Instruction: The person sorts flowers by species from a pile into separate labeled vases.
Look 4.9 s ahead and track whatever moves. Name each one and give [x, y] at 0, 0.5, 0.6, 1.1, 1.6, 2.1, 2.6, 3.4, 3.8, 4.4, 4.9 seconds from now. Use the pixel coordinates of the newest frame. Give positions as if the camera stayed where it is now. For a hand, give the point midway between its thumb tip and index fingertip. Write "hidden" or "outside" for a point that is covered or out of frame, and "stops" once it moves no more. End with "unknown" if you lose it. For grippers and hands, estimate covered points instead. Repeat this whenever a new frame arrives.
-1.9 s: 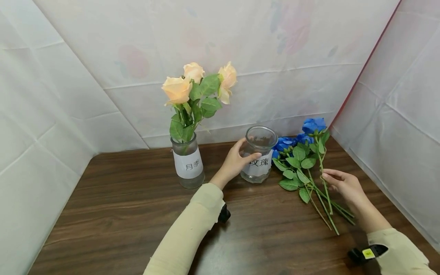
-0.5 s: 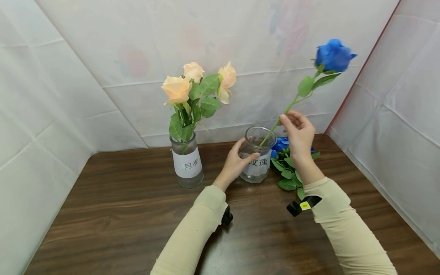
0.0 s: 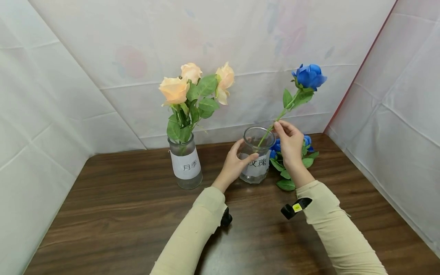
blue rose: [292, 104] [281, 109] [279, 110] [270, 124] stops
blue rose: [294, 161] [294, 161] [294, 161] [294, 161] [294, 161] [294, 161] [294, 161] [296, 162] [297, 159] [312, 141] [329, 124]
right hand: [269, 122] [266, 127] [267, 128] [284, 140] [304, 160] [313, 179] [311, 188] [310, 190] [312, 186] [320, 173] [316, 160]

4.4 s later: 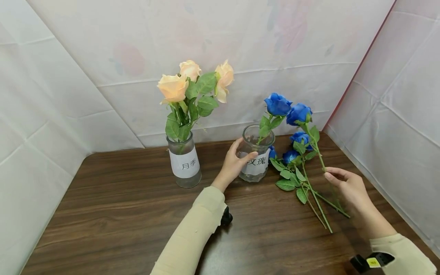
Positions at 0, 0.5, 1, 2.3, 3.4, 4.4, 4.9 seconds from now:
blue rose: [313, 140] [330, 122] [342, 109] [314, 98] [302, 112] [290, 124] [290, 124]
right hand: [319, 172] [316, 159] [311, 141] [277, 123] [270, 130] [287, 150] [308, 165]

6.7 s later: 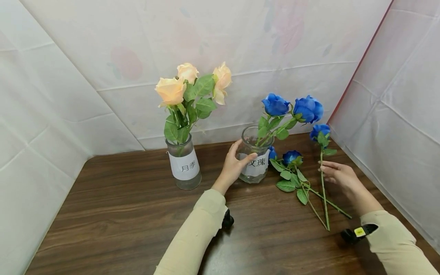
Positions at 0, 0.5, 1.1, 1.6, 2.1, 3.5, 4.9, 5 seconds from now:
blue rose: [322, 157] [334, 145] [352, 127] [373, 115] [348, 123] [307, 105] [299, 118] [299, 118]
right hand: [315, 164] [326, 152] [335, 135] [341, 118] [312, 127] [275, 121] [288, 147] [291, 150]

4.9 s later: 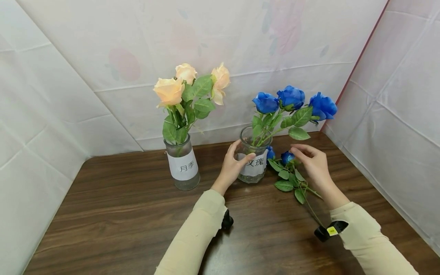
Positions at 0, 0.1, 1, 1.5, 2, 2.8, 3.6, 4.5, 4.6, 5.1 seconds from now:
dark blue rose: [297, 176] [297, 176] [297, 176] [297, 176] [299, 176] [316, 161] [326, 136] [324, 111] [317, 114] [305, 116]
right hand: [286, 147] [289, 150] [306, 187] [301, 199] [302, 199] [305, 186] [296, 152] [287, 123] [281, 125] [269, 129]

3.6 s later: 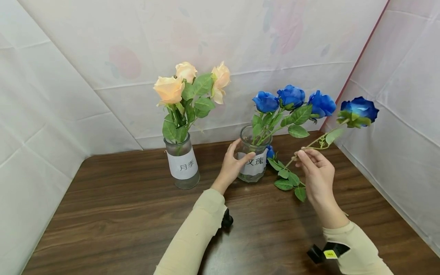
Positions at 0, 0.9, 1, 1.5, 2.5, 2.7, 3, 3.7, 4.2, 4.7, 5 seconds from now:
dark blue rose: [327, 135] [324, 111] [317, 113] [305, 115] [308, 109] [305, 108] [305, 106] [292, 107] [293, 112] [290, 113] [294, 115]
right hand: [296, 151] [287, 122] [281, 124] [269, 128] [272, 125] [269, 125] [268, 122] [263, 126] [261, 129] [260, 132] [263, 133]

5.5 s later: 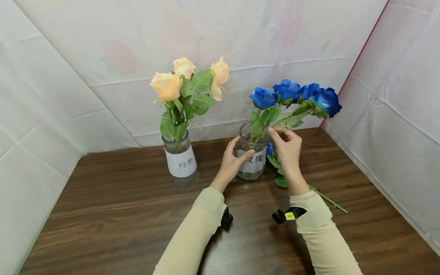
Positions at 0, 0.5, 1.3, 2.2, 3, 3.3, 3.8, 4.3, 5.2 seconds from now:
dark blue rose: [300, 115] [277, 110] [293, 117] [294, 129] stops
blue rose: [280, 171] [280, 171] [280, 171] [280, 171] [280, 171] [280, 171] [280, 171] [298, 174] [337, 152]
right hand: [265, 129] [256, 135] [263, 132] [267, 137] [282, 153] [292, 163] [302, 178] [303, 186] [312, 175]

